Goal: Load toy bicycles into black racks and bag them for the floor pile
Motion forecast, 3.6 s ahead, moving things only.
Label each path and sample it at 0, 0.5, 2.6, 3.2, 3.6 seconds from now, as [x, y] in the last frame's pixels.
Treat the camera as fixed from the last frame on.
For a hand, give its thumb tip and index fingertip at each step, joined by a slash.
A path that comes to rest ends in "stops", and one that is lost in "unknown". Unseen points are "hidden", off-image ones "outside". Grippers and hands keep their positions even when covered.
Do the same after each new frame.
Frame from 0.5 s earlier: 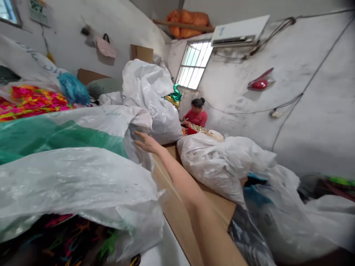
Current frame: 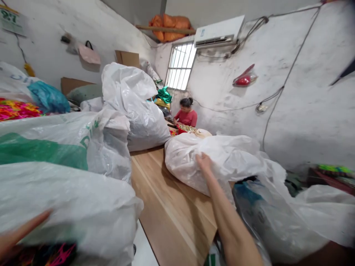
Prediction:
white woven sack of candy sticks: [210, 160] [213, 182] [172, 188] [175, 193] [187, 190]
right hand: [196, 156]/[197, 156] outside [185, 153]/[185, 151] unknown

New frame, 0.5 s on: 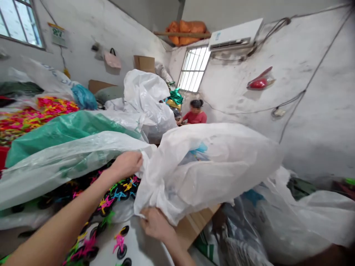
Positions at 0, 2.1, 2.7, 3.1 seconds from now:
white woven sack of candy sticks: [208, 166] [177, 172] [179, 169] [189, 177]
left hand: [145, 165]/[140, 166] [146, 153]/[145, 148] [155, 155]/[155, 148] [172, 186]/[177, 174]
right hand: [144, 222]/[141, 223] [190, 148]/[190, 147] unknown

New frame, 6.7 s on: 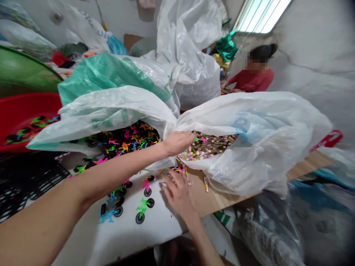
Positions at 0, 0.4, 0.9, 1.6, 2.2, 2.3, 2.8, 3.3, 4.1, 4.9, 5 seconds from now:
stack of black plastic racks: [28, 181] [28, 181] [28, 181] [28, 181] [30, 187] [29, 187] outside [26, 128] stops
green toy bicycle: hidden [66, 226] outside outside stops
pink toy bicycle with orange handlebar: hidden hidden [141, 176] [42, 235] stops
left hand: [190, 140]/[195, 139] [73, 207]/[76, 208] [21, 237]/[34, 221] [6, 217]/[27, 184] outside/[7, 190] outside/[4, 191] outside outside outside [64, 144]/[59, 129] [71, 135]/[59, 119]
right hand: [168, 184]/[164, 176] [182, 176]/[176, 170] [126, 190]/[128, 183] [21, 207]/[8, 192] [28, 178]/[30, 168] [22, 179]/[22, 170] outside outside outside [102, 164]/[103, 158] [105, 163]/[102, 155]

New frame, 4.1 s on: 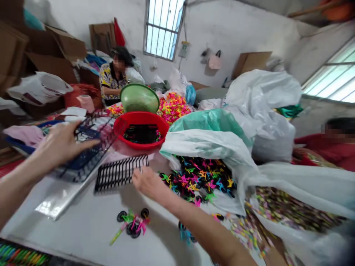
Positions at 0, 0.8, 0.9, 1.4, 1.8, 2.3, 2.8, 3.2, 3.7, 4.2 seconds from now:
black plastic rack: [88, 146] [132, 123] stops
pink toy bicycle with orange handlebar: [140, 223] [140, 223] [140, 223] [140, 223] [144, 219] [130, 190] [126, 189] stops
handful of wrapped candy sticks: hidden hidden hidden [247, 235] [247, 235] [247, 235] [239, 231] [238, 222] [207, 204] [166, 202]
left hand: [106, 130]/[90, 117] [178, 158]/[177, 146] [173, 150]/[170, 137] [161, 158]/[166, 150] [141, 228]/[142, 213] [143, 197]/[142, 187] [231, 220]/[229, 221] [236, 225]/[238, 228] [219, 202]/[214, 206] [175, 199]/[173, 197]
right hand: [138, 179]/[137, 181] [197, 185]/[195, 179] [195, 185]/[193, 176] [196, 189]/[194, 179] [167, 238]/[165, 224] [264, 251]/[257, 237] [246, 234]/[242, 225] [240, 223]/[238, 222] [213, 209]/[204, 195] [191, 187]/[190, 187]

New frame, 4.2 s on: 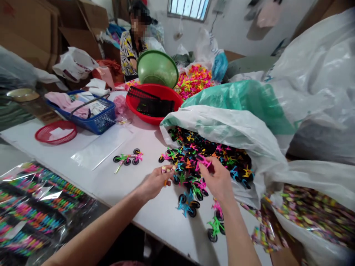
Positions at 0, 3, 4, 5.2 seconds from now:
handful of wrapped candy sticks: [167, 172] [190, 152] [194, 168] [178, 182]
left hand: [176, 172]/[176, 170] [197, 153]/[195, 149] [206, 172]/[203, 169] [186, 183]/[187, 182]
right hand: [196, 164]/[195, 164] [238, 168]/[244, 162] [272, 196]/[269, 184] [197, 186]/[195, 184]

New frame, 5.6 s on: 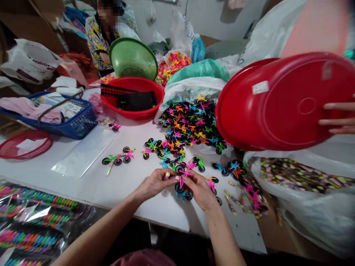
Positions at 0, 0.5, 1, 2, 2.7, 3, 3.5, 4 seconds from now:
handful of wrapped candy sticks: [169, 175] [157, 183] [159, 141] [189, 121] [149, 148] [140, 178] [137, 164] [148, 166]
pink toy bicycle: [181, 177] [167, 182] hidden hidden hidden hidden hidden hidden
left hand: [178, 179]/[177, 179] [168, 181]/[162, 188] [174, 151]/[185, 142] [190, 123]/[195, 123] [155, 153]/[155, 145] [141, 168]/[143, 171] [141, 158]/[143, 161] [154, 167]/[157, 165]
right hand: [182, 176]/[182, 179] [170, 178]/[170, 181] [260, 179]/[286, 173] [257, 145]/[253, 137] [217, 173]/[216, 167] [151, 176]/[140, 173] [151, 162]/[142, 159] [163, 162]/[164, 166]

